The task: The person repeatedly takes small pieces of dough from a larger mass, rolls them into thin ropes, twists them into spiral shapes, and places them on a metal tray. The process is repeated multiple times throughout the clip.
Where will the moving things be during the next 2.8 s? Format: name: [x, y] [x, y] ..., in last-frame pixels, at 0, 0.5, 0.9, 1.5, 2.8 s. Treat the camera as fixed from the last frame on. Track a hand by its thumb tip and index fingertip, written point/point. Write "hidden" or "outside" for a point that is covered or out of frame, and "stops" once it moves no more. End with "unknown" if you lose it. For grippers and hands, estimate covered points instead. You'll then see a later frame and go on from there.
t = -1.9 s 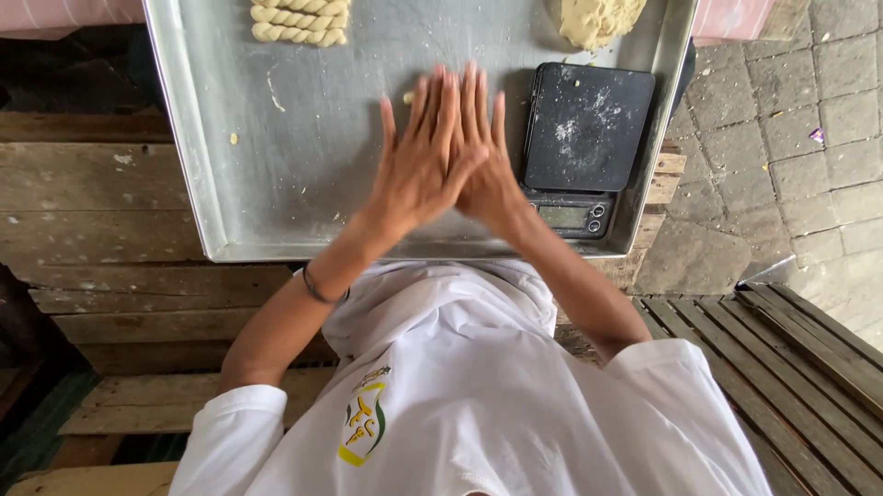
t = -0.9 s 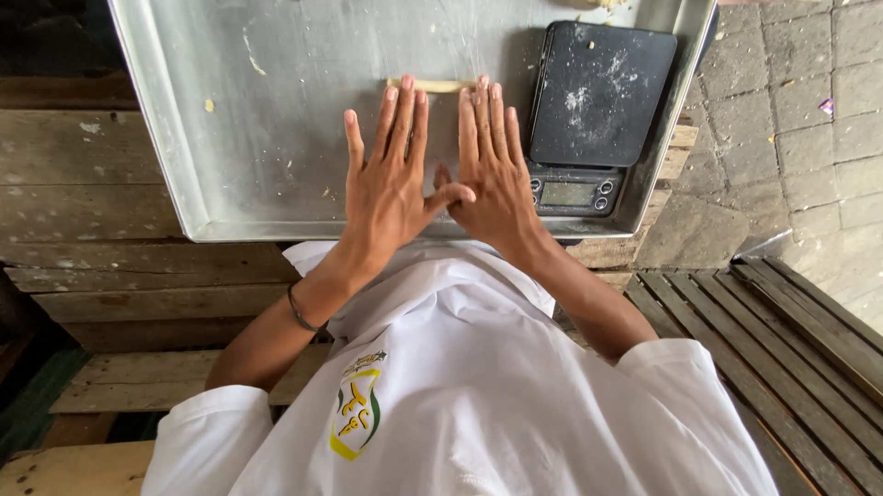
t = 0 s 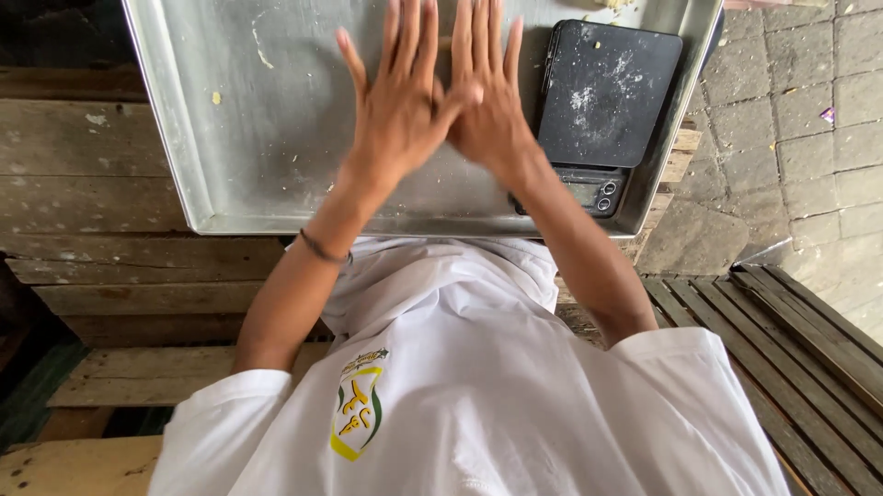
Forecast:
left hand: [480, 94]/[430, 6] [481, 155]/[424, 57] [486, 138]/[430, 30] [499, 103]/outside [489, 146]/[444, 47]
right hand: [427, 77]/[450, 12] [427, 131]/[465, 61] [426, 107]/[480, 28] [431, 64]/outside [416, 128]/[463, 42]

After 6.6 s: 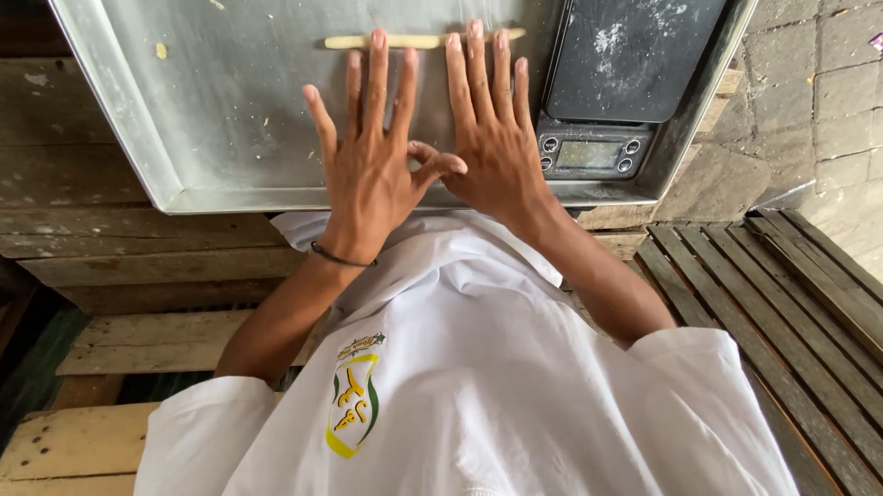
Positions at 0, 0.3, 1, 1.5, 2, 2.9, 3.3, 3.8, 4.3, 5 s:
thin dough rope: [424, 41] [422, 43] [418, 47] [410, 1] [407, 2] [427, 76] [445, 47] [456, 51] [470, 70] [462, 49]
left hand: [470, 160]/[406, 46] [459, 60]/outside [445, 162]/[352, 58] [460, 98]/outside [467, 80]/outside [435, 162]/[392, 97] [429, 54]/[430, 34] [449, 82]/[455, 26] [479, 91]/[489, 44] [473, 66]/[473, 25]
right hand: [399, 138]/[454, 36] [401, 47]/outside [410, 134]/[482, 35] [399, 69]/outside [417, 66]/outside [461, 120]/[475, 68] [466, 60]/[472, 40] [477, 54]/[482, 24] [458, 94]/[487, 39] [473, 69]/[487, 40]

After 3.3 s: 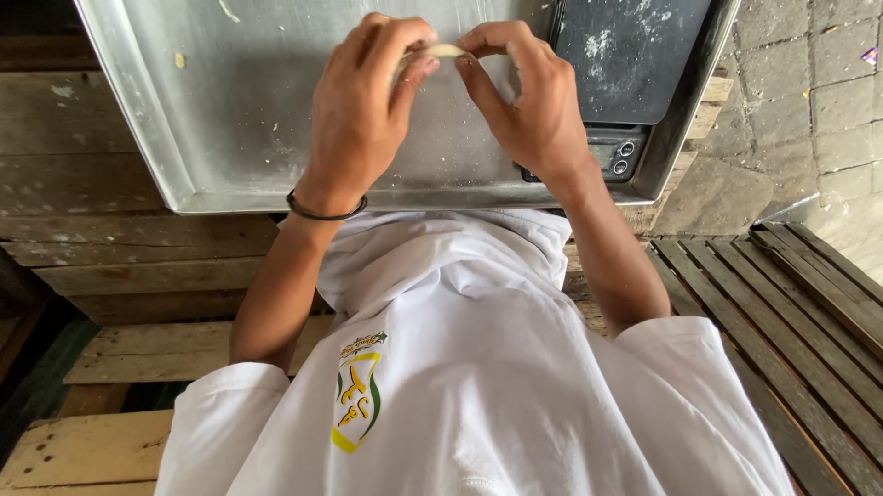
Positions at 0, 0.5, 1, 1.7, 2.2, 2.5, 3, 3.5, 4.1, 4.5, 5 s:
thin dough rope: [443, 51] [450, 43] [462, 57] [456, 41] [439, 26] [442, 27] [443, 41] [441, 52] [408, 54] [438, 68] [415, 68]
left hand: [428, 57]/[429, 39] [443, 67]/[448, 17] [470, 72]/[476, 28] [464, 53]/[464, 16] [457, 30]/[442, 6] [463, 30]/[451, 11] [436, 8]/outside [409, 5]/outside outside/[383, 0] [393, 40]/[389, 23] [368, 46]/[361, 24]
right hand: [463, 63]/[468, 45] [471, 49]/[474, 22] [453, 84]/[478, 32] [467, 63]/[479, 35] [443, 58]/[470, 36] [470, 53]/[469, 38] [447, 71]/[462, 45] [468, 74]/[459, 42] [428, 95]/[429, 80] [484, 98]/[478, 80] [450, 107]/[478, 67]

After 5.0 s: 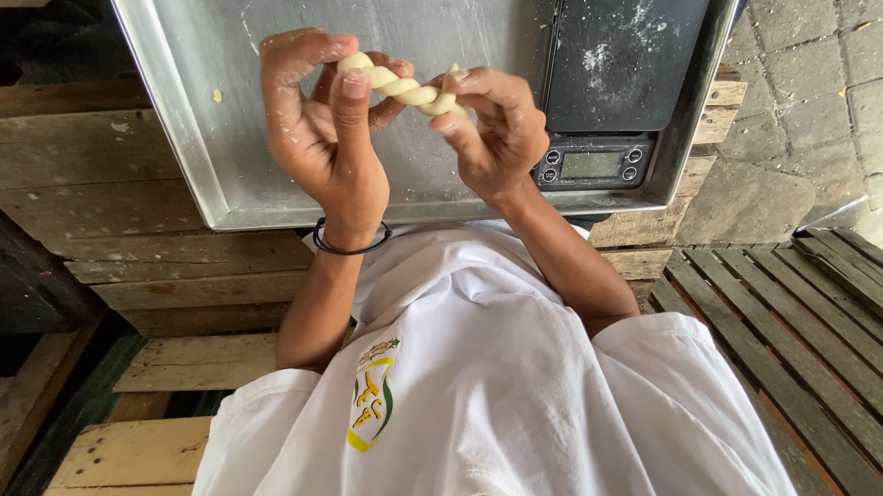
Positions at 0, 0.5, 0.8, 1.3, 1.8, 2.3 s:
thin dough rope: [402, 87] [379, 79] [381, 80] [382, 82] [370, 75] [306, 60]
left hand: [351, 70]/[346, 51] [320, 59]/[317, 42] [312, 52]/[311, 38] [302, 59]/[305, 41] [292, 62]/[296, 43] [229, 51]/[239, 35]
right hand: [441, 120]/[465, 82] [421, 104]/[428, 69] [419, 106]/[437, 83] [449, 107]/[453, 84] [429, 92]/[447, 65] [380, 69]/[384, 55]

